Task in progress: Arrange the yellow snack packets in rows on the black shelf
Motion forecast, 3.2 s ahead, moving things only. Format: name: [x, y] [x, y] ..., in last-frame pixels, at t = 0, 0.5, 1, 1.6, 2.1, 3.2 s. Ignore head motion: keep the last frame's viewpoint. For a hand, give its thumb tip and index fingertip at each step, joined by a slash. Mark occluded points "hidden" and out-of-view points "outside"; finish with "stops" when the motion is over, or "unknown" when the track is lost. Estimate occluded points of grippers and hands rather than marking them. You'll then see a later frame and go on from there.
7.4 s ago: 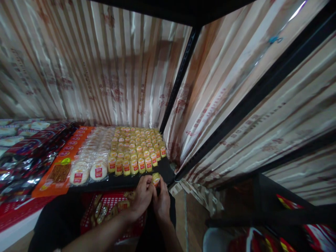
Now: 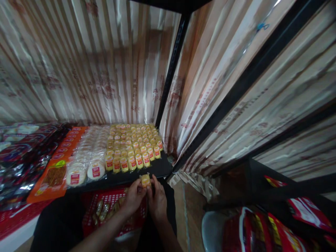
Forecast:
yellow snack packet with red label: [145, 181] [159, 166] [166, 154] [166, 142] [165, 144] [162, 144]
right hand: [150, 186]/[152, 176] [159, 175]/[163, 165] [165, 161]/[169, 153] [163, 156]/[170, 149] [159, 161]/[159, 154] [158, 156]/[162, 149]

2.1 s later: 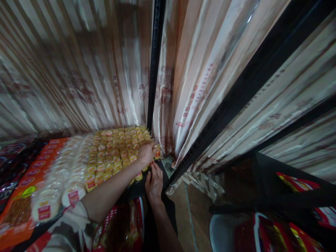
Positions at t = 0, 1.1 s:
right hand: [151, 172]/[151, 163] [151, 166]/[154, 156]

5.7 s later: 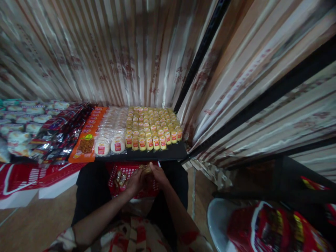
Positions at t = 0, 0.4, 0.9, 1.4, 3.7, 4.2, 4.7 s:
yellow snack packet with red label: [146, 169] [150, 168] [159, 164] [174, 153] [181, 138] stops
left hand: [143, 174]/[146, 170] [146, 173]/[149, 168] [156, 168]/[157, 166] [169, 158]/[171, 154] unknown
right hand: [151, 163]/[148, 170] [156, 162]/[152, 167] [162, 165]/[161, 161] [176, 159]/[177, 151] [176, 150]/[176, 142] [176, 150]/[175, 144] [172, 157]/[170, 152]

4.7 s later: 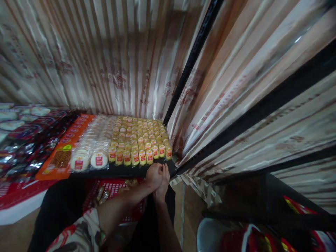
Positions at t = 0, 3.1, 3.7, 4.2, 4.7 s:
yellow snack packet with red label: hidden [107, 191] [113, 189] [130, 187] [137, 189]
left hand: [159, 171]/[164, 170] [107, 193]/[109, 191] [113, 195]/[113, 192] [128, 195]/[129, 190] [136, 188]/[135, 186]

